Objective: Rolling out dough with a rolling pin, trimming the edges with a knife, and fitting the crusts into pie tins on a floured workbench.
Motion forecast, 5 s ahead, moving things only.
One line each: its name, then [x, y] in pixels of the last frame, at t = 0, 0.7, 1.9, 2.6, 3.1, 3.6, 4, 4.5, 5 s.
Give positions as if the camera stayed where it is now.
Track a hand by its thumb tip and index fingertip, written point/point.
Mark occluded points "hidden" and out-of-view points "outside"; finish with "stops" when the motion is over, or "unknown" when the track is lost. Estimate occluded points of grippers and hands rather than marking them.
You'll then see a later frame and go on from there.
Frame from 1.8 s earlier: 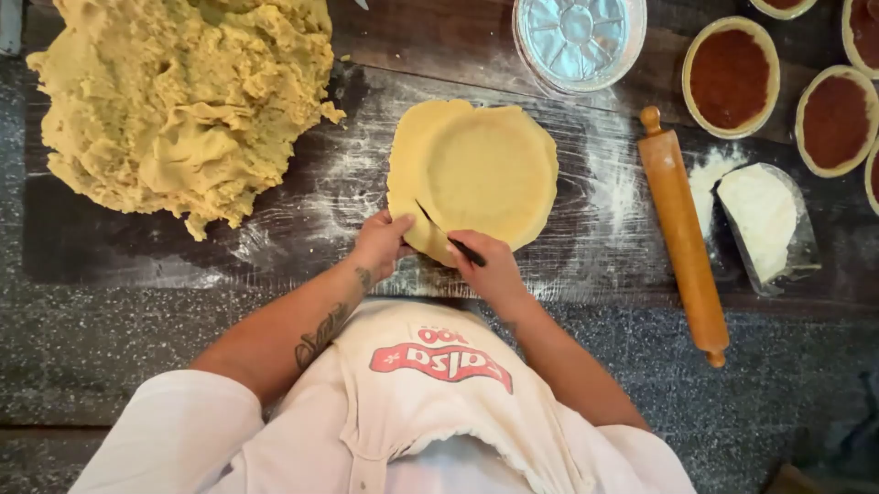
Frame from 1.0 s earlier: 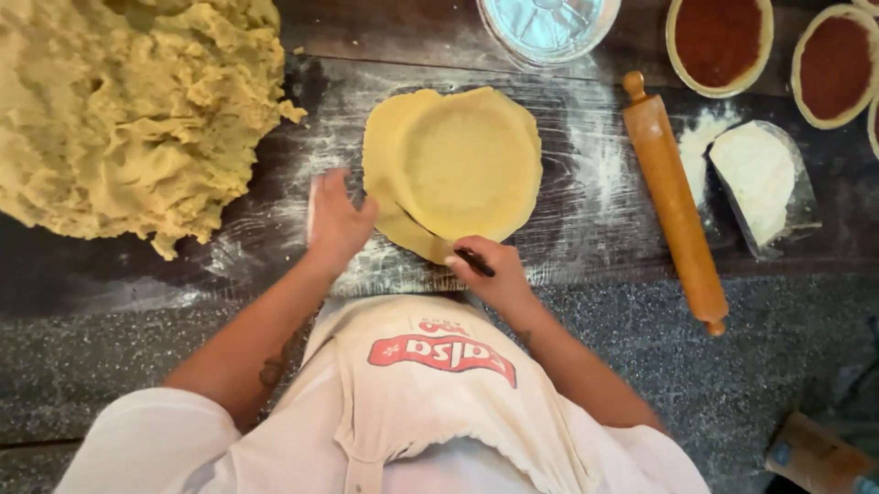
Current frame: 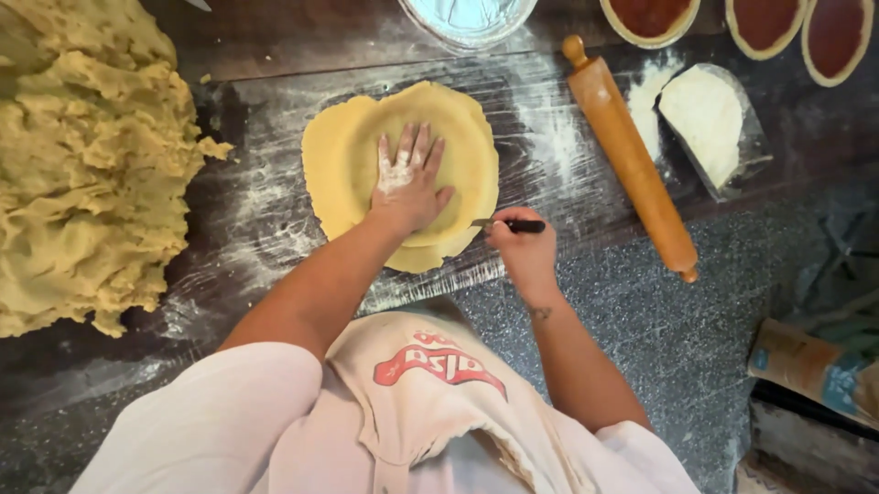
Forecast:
small black-handled knife: [508, 225] [514, 126] [484, 88] [423, 70] [397, 78] [404, 56] [364, 82] [349, 155] [201, 89]
pie tin lined with dough: [419, 172] [421, 169] [424, 174] [400, 175] [391, 181] [375, 182] [377, 186] [395, 172] [385, 191]
left hand: [450, 191]/[439, 142] [450, 189]/[442, 139] [485, 166]/[449, 121] [462, 195]/[446, 139] [446, 217]/[444, 160] [431, 194]/[398, 138] [430, 197]/[401, 144] [442, 187]/[415, 153] [432, 210]/[422, 147]
right hand: [497, 226]/[494, 219] [503, 134]/[493, 131] [483, 103]/[472, 102] [408, 94]/[393, 103] [380, 102]/[365, 112] [372, 78]/[374, 75] [330, 114]/[325, 117] [319, 202]/[310, 204] [153, 148]/[157, 143]

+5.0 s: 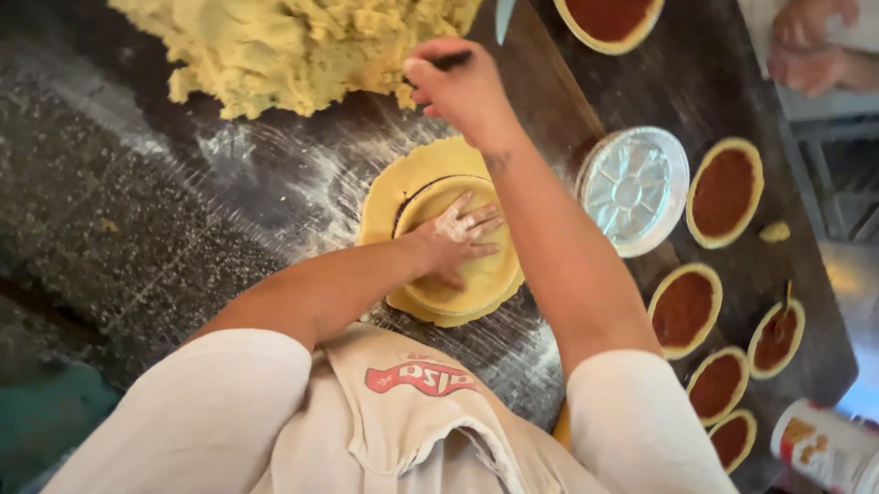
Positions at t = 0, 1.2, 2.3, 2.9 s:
small black-handled knife: [439, 63] [479, 140] stops
pie tin lined with dough: [455, 244] [426, 245] [432, 244] [426, 239]
left hand: [463, 289]/[500, 248] [509, 229]/[502, 229] [500, 227]/[510, 222] [410, 196]/[406, 173]
right hand: [412, 65]/[408, 63] [500, 248]/[515, 232] [507, 238]/[514, 227] [511, 252]/[508, 256]

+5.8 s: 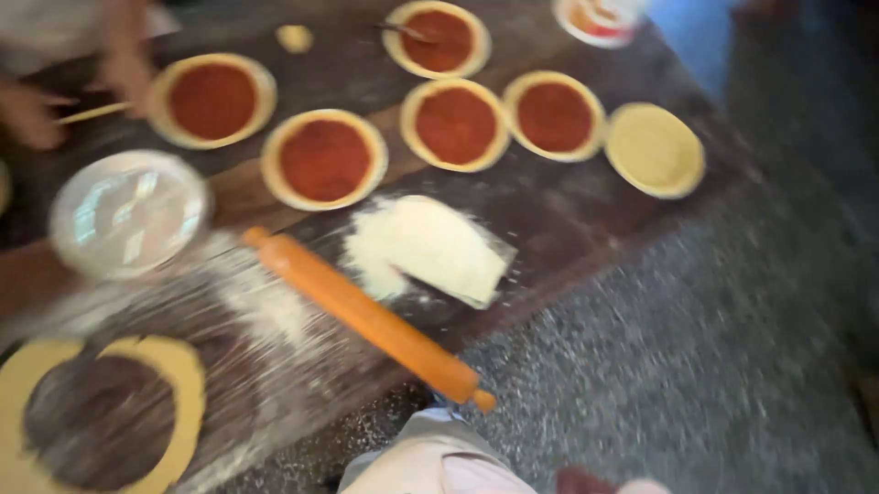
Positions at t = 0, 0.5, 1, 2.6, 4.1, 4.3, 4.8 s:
portion of yellow pastry dough: [96, 412] [96, 412] [179, 372] [93, 393] [28, 418] [39, 398] [102, 386]
right hand: [554, 446]/[554, 442] [388, 436]/[388, 423] [189, 375]/[200, 371] outside [10, 432]/[20, 415] outside/[11, 350] [57, 340]/[68, 333]

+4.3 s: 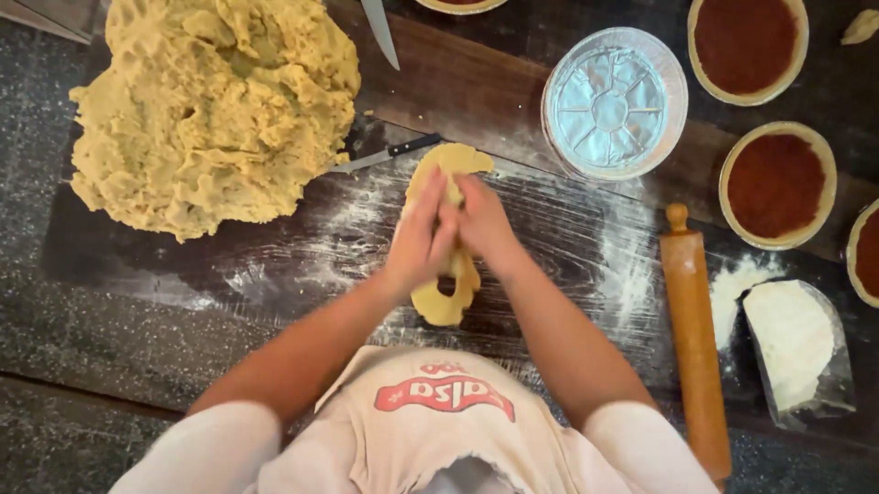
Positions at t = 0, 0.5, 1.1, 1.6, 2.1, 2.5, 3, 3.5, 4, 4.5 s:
small black-handled knife: [387, 154] [387, 154] [387, 154] [387, 154] [387, 154] [387, 154] [387, 154] [402, 151] [292, 103] [117, 25]
portion of yellow pastry dough: [446, 240] [449, 240] [446, 286] [454, 275] [446, 250] [446, 252] [441, 253] [428, 258] stops
small lump of dough: hidden hidden hidden hidden hidden [530, 292] [402, 222] [225, 125] stops
left hand: [456, 219]/[445, 176] [450, 196]/[435, 154] [448, 338]/[461, 275] [466, 294]/[474, 246] [448, 304]/[484, 267] [463, 319]/[487, 262] [255, 116]/[243, 64] [390, 186]/[400, 170] [383, 118]/[381, 104] [139, 45]/[129, 30]
right hand: [443, 206]/[450, 181] [444, 174]/[447, 170] [450, 326]/[466, 283] [489, 285]/[509, 245] [466, 295]/[479, 280] [528, 292]/[539, 283] [492, 233]/[513, 210] [431, 250]/[449, 220] [438, 241]/[458, 214] [434, 244]/[456, 219]

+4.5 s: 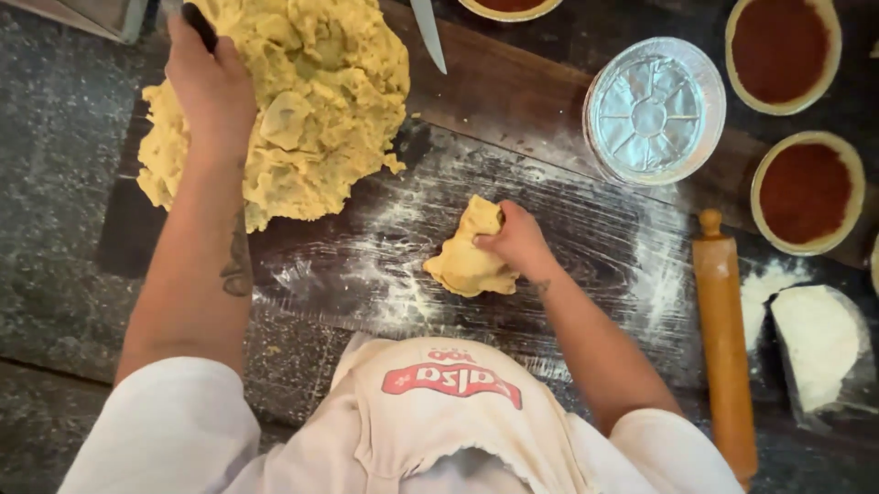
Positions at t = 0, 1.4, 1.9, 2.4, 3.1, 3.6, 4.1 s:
portion of yellow pastry dough: [471, 252] [482, 260] [482, 263] [497, 229] [506, 210] [499, 225] [489, 245]
left hand: [217, 39]/[208, 24] [472, 220]/[464, 222] [493, 231]/[488, 226] [480, 262]/[490, 208] [507, 190]/[484, 186] [501, 231]/[502, 183] [480, 288]/[489, 233]
right hand: [473, 240]/[493, 216] [472, 245]/[473, 227] [491, 236]/[495, 246] [497, 245]/[500, 219] [510, 181]/[520, 189] [495, 218]/[505, 188] [485, 271]/[496, 235]

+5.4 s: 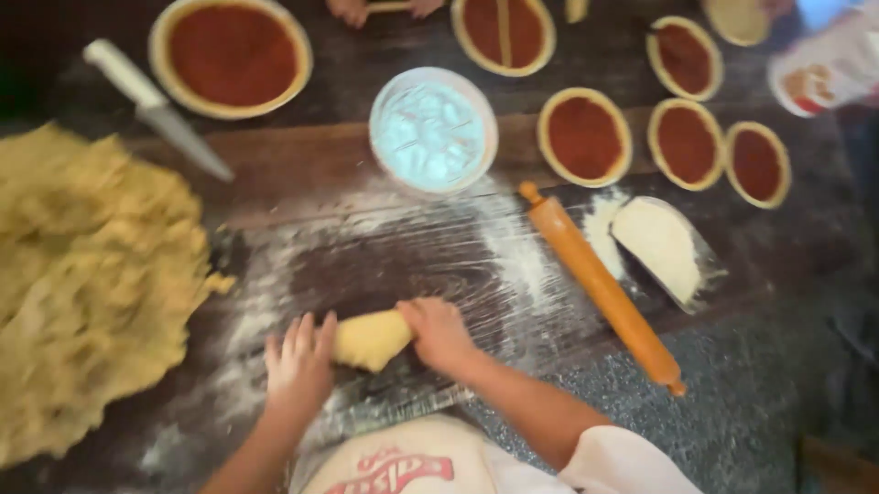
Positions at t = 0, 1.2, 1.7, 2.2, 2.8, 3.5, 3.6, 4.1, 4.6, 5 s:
portion of yellow pastry dough: [371, 339] [368, 337] [375, 320] [378, 325] [371, 324] [384, 321] [384, 322] [381, 320] [402, 354] [395, 335]
left hand: [328, 360]/[330, 317] [361, 359]/[336, 310] [388, 349]/[379, 309] [384, 343]/[373, 301] [398, 335]/[395, 296] [409, 331]/[405, 295] [410, 331]/[405, 294] [415, 326]/[408, 291] [410, 377]/[405, 360] [385, 343]/[363, 316]
right hand: [418, 334]/[398, 307] [388, 348]/[395, 297] [368, 349]/[373, 311] [368, 338]/[371, 307] [660, 248]/[655, 240] [606, 250]/[606, 238] [599, 248]/[596, 231] [614, 257]/[614, 248] [476, 271]/[468, 255] [413, 343]/[405, 307]

